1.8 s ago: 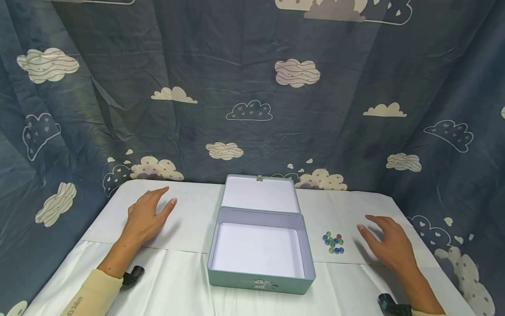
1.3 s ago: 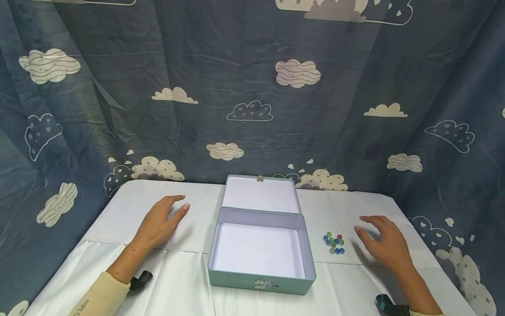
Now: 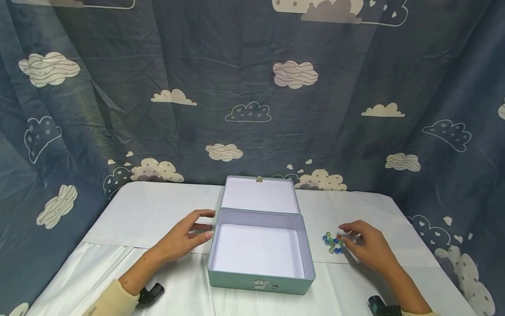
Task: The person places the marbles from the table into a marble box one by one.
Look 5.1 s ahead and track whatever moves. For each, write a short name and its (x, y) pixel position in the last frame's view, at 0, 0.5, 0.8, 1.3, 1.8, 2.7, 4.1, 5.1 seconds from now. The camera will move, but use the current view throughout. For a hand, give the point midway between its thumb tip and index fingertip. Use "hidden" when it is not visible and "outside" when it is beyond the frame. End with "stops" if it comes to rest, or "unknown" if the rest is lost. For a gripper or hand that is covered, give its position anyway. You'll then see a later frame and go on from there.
green glass marble: (341, 241) (341, 242) (340, 241) (340, 240) (339, 240) (329, 232) (299, 236) (241, 242)
right hand: (347, 233) (346, 238) (345, 239) (346, 239) (348, 240) (337, 231) (312, 239) (328, 226)

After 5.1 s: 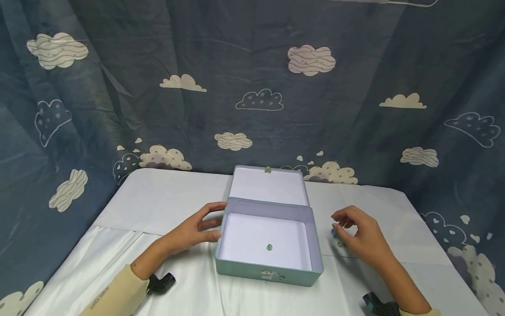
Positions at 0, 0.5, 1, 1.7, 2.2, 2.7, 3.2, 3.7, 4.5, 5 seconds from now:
red glass marble: (344, 221) (344, 221) (343, 219) (344, 220) (343, 218) (331, 218) (320, 225) (316, 228) (267, 236) (267, 236)
right hand: (339, 221) (349, 213) (347, 219) (349, 221) (347, 217) (335, 217) (326, 225) (321, 228) (331, 226) (341, 222)

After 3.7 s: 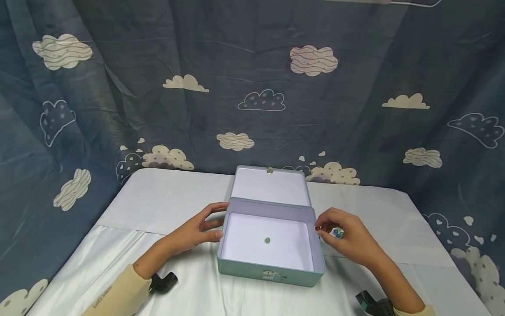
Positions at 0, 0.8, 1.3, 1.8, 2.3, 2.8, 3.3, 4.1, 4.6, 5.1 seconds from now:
red glass marble: (318, 228) (268, 236) stops
yellow-green glass marble: (339, 228) (339, 228) (339, 228) (339, 228) (338, 228) (337, 227) (340, 224) (325, 223) (319, 227) (255, 242)
right hand: (323, 229) (333, 226) (344, 222) (346, 225) (344, 227) (344, 228) (346, 225) (330, 222) (324, 226) (323, 227)

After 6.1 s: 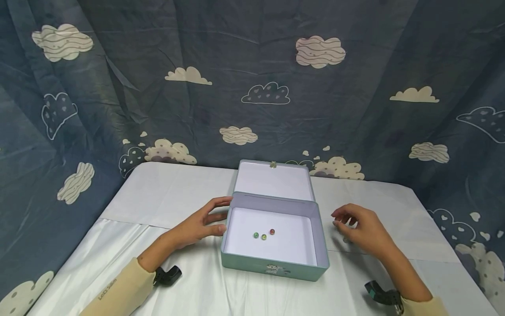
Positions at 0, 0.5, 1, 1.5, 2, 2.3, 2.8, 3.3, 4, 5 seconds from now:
light blue glass marble: (338, 227) (338, 227) (338, 227) (337, 227) (337, 227) (336, 221) (329, 219) (324, 220) (273, 228) (273, 228)
right hand: (339, 218) (347, 219) (346, 223) (343, 225) (342, 225) (342, 221) (334, 219) (330, 218) (327, 220) (346, 216)

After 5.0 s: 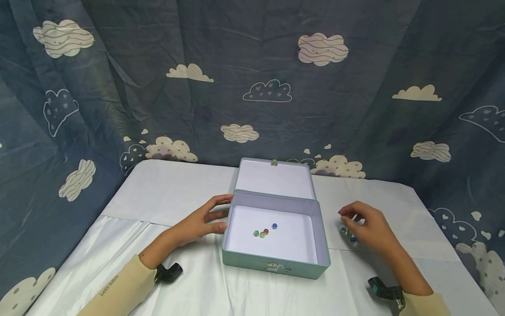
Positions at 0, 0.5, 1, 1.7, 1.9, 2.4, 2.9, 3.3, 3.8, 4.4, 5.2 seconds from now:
dark blue glass marble: hidden (353, 229) (352, 227) (350, 224) (348, 220) (338, 216) (329, 218) (325, 219) (322, 220) (280, 229) (280, 229)
right hand: (347, 215) (358, 217) (358, 224) (356, 223) (354, 220) (342, 217) (334, 218) (330, 221) (329, 221) (335, 219) (350, 218)

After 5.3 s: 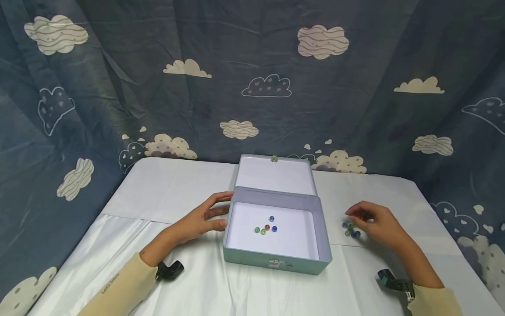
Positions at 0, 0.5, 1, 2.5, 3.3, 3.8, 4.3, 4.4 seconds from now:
green glass marble: (350, 227) (350, 227) (350, 224) (350, 223) (349, 218) (335, 212) (326, 216) (326, 217)
right hand: (354, 215) (357, 221) (356, 223) (356, 223) (356, 216) (341, 212) (333, 216) (332, 215)

